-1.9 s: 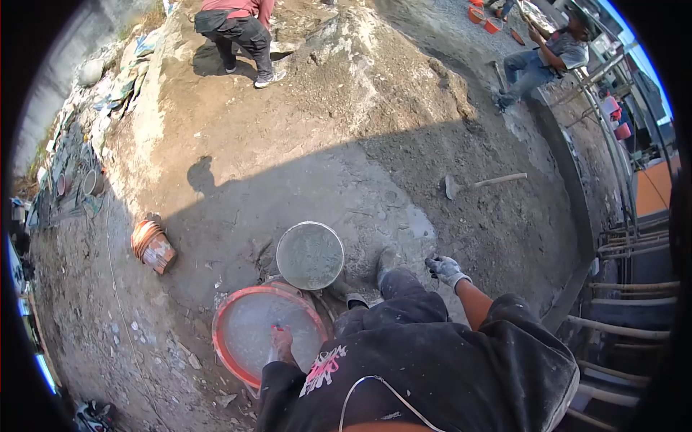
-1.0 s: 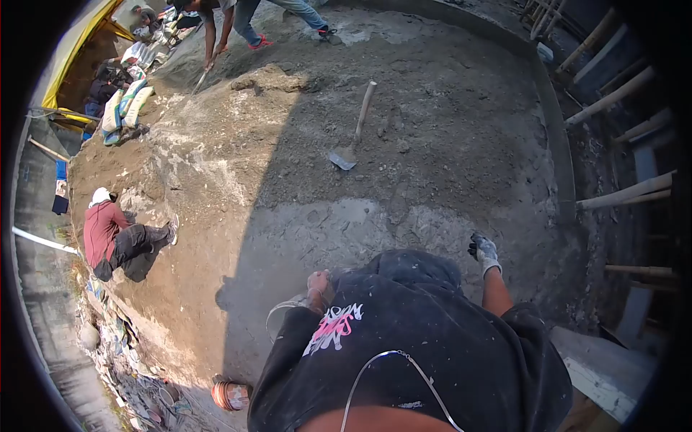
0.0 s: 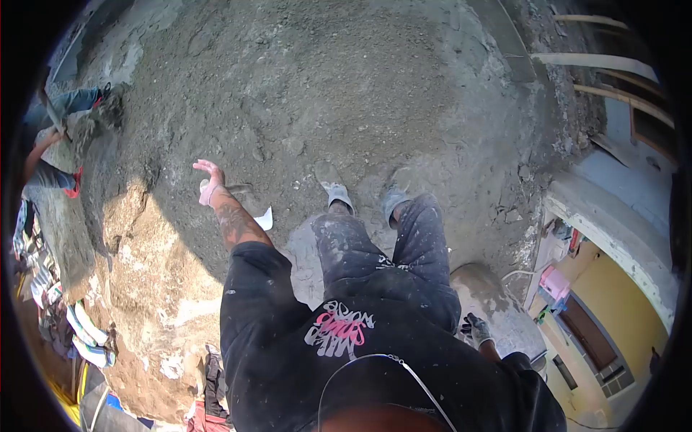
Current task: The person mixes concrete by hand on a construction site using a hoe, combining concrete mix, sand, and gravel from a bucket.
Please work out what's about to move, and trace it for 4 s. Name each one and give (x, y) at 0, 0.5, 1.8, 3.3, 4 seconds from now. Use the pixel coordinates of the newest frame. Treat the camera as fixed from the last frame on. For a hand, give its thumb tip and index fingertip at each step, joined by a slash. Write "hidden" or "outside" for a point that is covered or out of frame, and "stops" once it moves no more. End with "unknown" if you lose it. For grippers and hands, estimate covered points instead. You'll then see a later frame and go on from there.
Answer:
wooden-handled hoe: (232, 194) (282, 204) (464, 123) (523, 265) (474, 211)
left hand: (199, 181)/(202, 164) (309, 215)/(310, 218) (469, 171)/(463, 172) (461, 244)/(462, 237) (472, 209)/(469, 203)
right hand: (471, 311)/(465, 317) (459, 219)/(457, 224) (461, 119)/(462, 123) (521, 240)/(517, 238) (482, 204)/(479, 204)

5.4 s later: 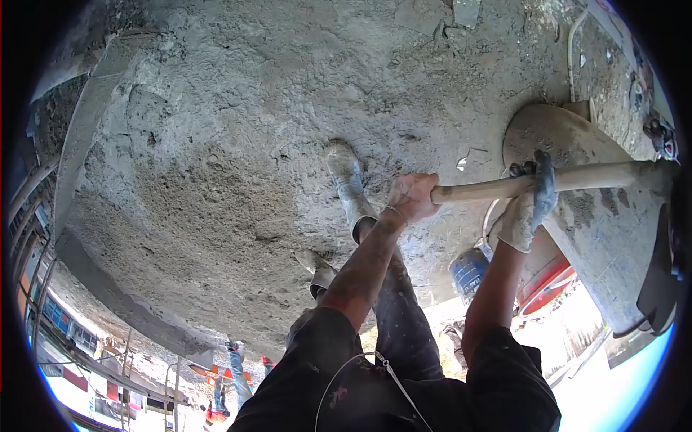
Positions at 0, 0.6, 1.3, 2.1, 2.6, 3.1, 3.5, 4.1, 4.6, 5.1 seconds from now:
wooden-handled hoe: (573, 178) (423, 117) (334, 262) (277, 372) (245, 357) (249, 360) (285, 387) (338, 415) (342, 384) (314, 361)
left hand: (438, 198)/(431, 190) (389, 212)/(381, 207) (387, 367)/(387, 368) (435, 404)/(436, 397) (364, 415)/(366, 408) (337, 415)/(340, 410) (314, 417)/(316, 407) (323, 403)/(328, 399) (327, 383)/(325, 380) (293, 366)/(290, 362)
right hand: (541, 158)/(535, 152) (407, 125)/(405, 128) (341, 261)/(349, 270) (271, 374)/(278, 371) (254, 354)/(257, 353) (244, 362)/(246, 360) (289, 387)/(289, 384) (341, 414)/(341, 412) (348, 382)/(348, 380) (320, 355)/(318, 354)

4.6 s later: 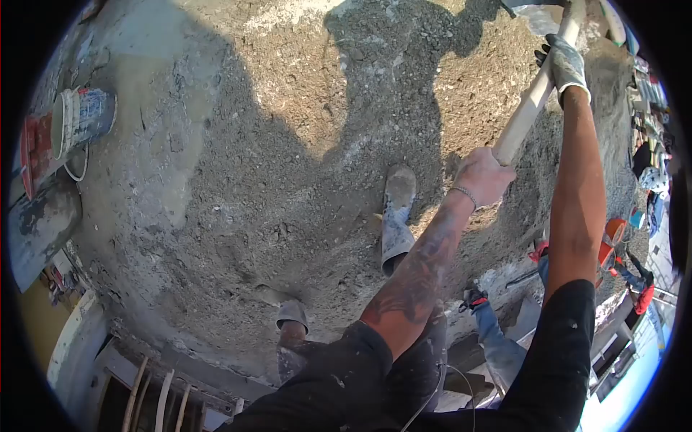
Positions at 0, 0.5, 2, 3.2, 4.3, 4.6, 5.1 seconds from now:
wooden-handled hoe: (544, 84) (335, 250) (345, 177) (489, 142) (341, 220) (264, 360) (508, 74)
left hand: (506, 183)/(492, 184) (316, 321)/(317, 318) (329, 257)/(326, 256) (379, 275)/(376, 255) (327, 303)/(325, 300) (255, 415)/(252, 411) (399, 226)/(392, 210)
right hand: (542, 48)/(541, 48) (345, 213)/(347, 213) (350, 143)/(351, 144) (469, 105)/(459, 91) (349, 194)/(347, 191) (248, 373)/(250, 371) (459, 84)/(464, 73)

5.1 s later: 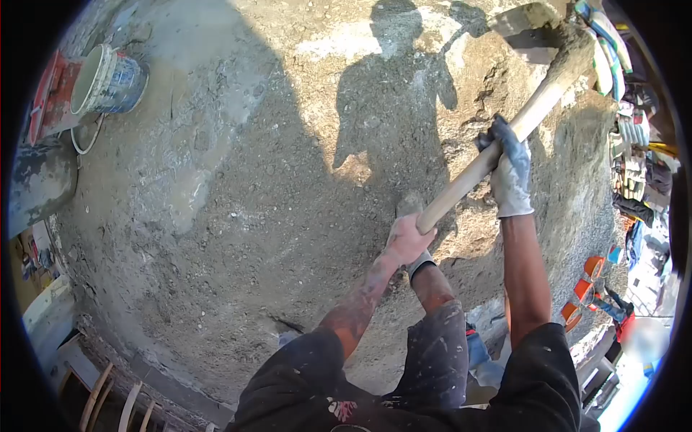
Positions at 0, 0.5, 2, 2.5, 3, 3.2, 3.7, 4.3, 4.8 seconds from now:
wooden-handled hoe: (521, 127) (403, 103) (561, 135) (420, 205) (328, 310) (265, 383) (263, 350) (389, 298) (361, 308)
left hand: (433, 234)/(426, 223) (406, 170)/(404, 175) (488, 233)/(480, 224) (402, 279)/(400, 284) (310, 372)/(306, 366) (257, 431)/(253, 426) (246, 410)/(242, 404) (325, 361)/(316, 354) (319, 360)/(311, 356)
right hand: (496, 131)/(495, 125) (401, 108)/(406, 106) (568, 110)/(559, 99) (414, 201)/(416, 199) (331, 291)/(333, 290) (262, 379)/(264, 375) (252, 358)/(252, 353) (364, 305)/(362, 302) (314, 342)/(316, 334)

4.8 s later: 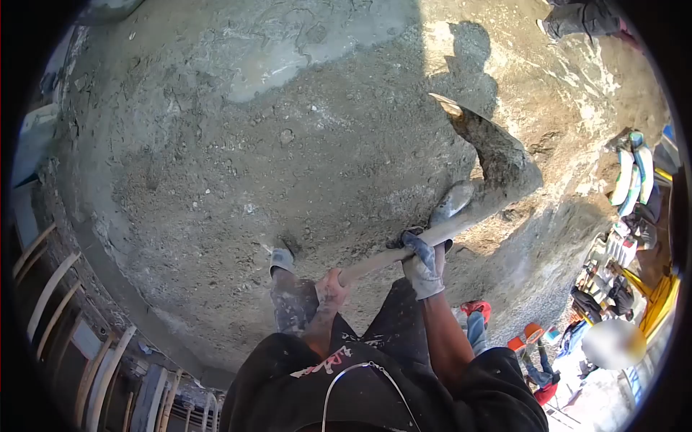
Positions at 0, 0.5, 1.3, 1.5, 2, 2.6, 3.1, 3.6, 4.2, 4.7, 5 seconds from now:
wooden-handled hoe: (446, 230) (459, 202) (425, 247) (456, 240) (368, 251) (360, 239) (360, 239) (361, 242) (358, 244) (367, 241) (364, 236)
left hand: (348, 279)/(341, 272) (389, 292)/(380, 280) (371, 318)/(366, 314) (409, 310)/(405, 306) (387, 325)/(380, 324) (196, 323)/(198, 326) (204, 302)/(206, 301) (191, 295)/(193, 296) (191, 292)/(193, 292) (200, 290)/(201, 290) (202, 311)/(204, 312)
right hand: (412, 240)/(411, 235) (452, 206)/(441, 204) (405, 255)/(403, 253) (441, 244)/(439, 242) (360, 288)/(367, 286) (360, 276)/(365, 278) (355, 271)/(364, 273) (356, 272)/(364, 272) (353, 274)/(360, 276) (362, 273)/(367, 274) (362, 273)/(370, 274)

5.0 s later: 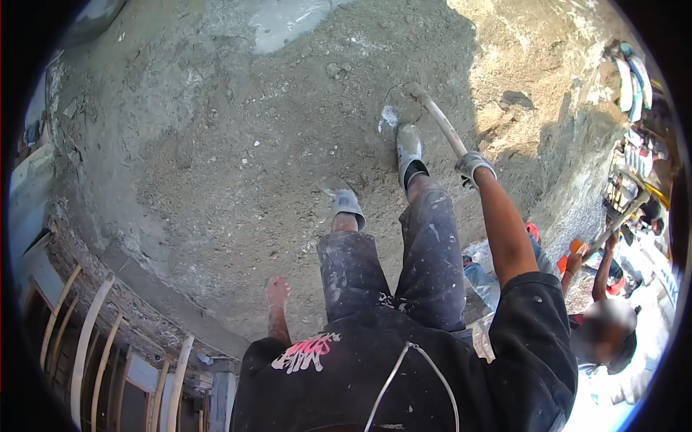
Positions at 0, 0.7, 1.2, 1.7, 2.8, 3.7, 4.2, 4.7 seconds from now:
wooden-handled hoe: (449, 132) (405, 176) (387, 193) (501, 111) (461, 79) (511, 52) (567, 77) (588, 63)
left hand: (280, 276)/(282, 277) (395, 257)/(384, 253) (336, 271)/(324, 264) (475, 198)/(463, 198) (448, 113)/(445, 117) (483, 112)/(470, 109) (558, 115)/(546, 110) (566, 73)/(554, 65)
right hand: (457, 167)/(463, 169) (400, 159)/(398, 161) (358, 216)/(356, 213) (492, 112)/(487, 113) (457, 54)/(454, 59) (504, 46)/(502, 49) (568, 68)/(564, 69) (586, 53)/(581, 53)

